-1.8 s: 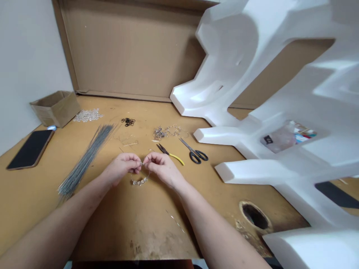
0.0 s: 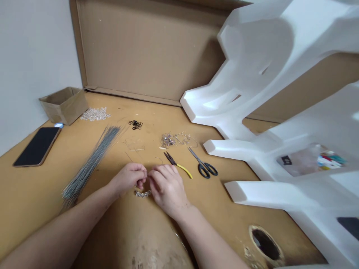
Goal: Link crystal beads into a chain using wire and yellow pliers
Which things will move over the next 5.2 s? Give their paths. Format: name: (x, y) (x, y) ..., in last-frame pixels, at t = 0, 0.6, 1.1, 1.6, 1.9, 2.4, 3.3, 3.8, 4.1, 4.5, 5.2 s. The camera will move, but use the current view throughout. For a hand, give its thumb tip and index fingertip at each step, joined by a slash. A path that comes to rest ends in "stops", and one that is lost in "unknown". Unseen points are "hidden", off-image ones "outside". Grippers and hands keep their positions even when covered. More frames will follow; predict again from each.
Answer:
wire loop with crystal beads: (142, 194) (142, 192) (147, 190) (148, 187) (147, 187) (147, 187) (150, 187) (149, 185) (149, 183) (148, 181) (146, 180)
left hand: (145, 175)/(144, 179) (146, 176)/(144, 180) (146, 177)/(146, 180) (150, 176)/(147, 178) (150, 174)/(147, 177) (149, 176)/(147, 178) (151, 176)/(149, 179) (149, 171)/(147, 173) (148, 169)/(147, 172) (147, 169)/(148, 172) (146, 166)/(145, 168)
right hand: (151, 176)/(148, 178) (151, 175)/(149, 181) (154, 175)/(151, 182) (153, 173)/(149, 174) (153, 173)/(149, 174) (156, 173)/(151, 177) (155, 172)/(154, 180) (154, 169)/(152, 170) (154, 169)/(153, 174) (155, 170)/(153, 172) (182, 170)/(183, 172)

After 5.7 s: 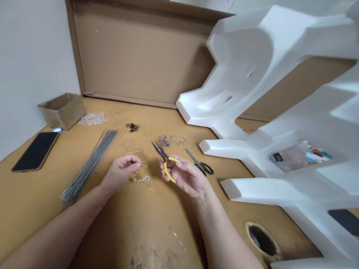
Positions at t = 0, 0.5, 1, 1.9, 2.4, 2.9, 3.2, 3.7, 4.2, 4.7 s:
wire loop with crystal beads: (141, 178) (139, 178) (137, 177) (137, 176) (137, 180) (138, 183) (137, 185) (136, 186) (137, 186) (140, 183)
yellow-handled pliers: (165, 158) (167, 157) (157, 200) (167, 158) (161, 164) (162, 171) (162, 172) (162, 173) stops
left hand: (141, 164)/(140, 167) (141, 165)/(139, 168) (139, 165)/(138, 167) (139, 163)/(137, 164) (141, 165)/(138, 167) (142, 170)/(139, 170) stops
right hand: (174, 161)/(174, 163) (171, 164)/(165, 166) (153, 192)/(155, 180) (170, 159)/(166, 165) (162, 165)/(165, 172) (159, 175)/(161, 171) (160, 177)/(160, 172) (165, 170)/(160, 172) (167, 172)/(162, 173) (168, 178)/(163, 181)

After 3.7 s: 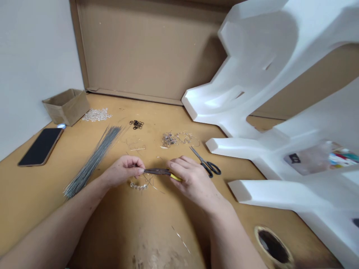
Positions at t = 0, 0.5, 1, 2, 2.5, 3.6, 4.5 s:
wire loop with crystal beads: (139, 185) (140, 184) (142, 181) (142, 177) (142, 177) (149, 185) (141, 188)
left hand: (147, 171)/(142, 172) (145, 171)/(142, 170) (146, 170)/(141, 170) (145, 166)/(140, 167) (143, 166)/(140, 166) (150, 173)/(150, 179) (147, 173)/(145, 173)
right hand: (169, 169)/(164, 171) (171, 171)/(166, 172) (172, 177)/(167, 181) (165, 169)/(165, 170) (163, 169)/(164, 168) (156, 171)/(158, 169) (155, 172)/(154, 171)

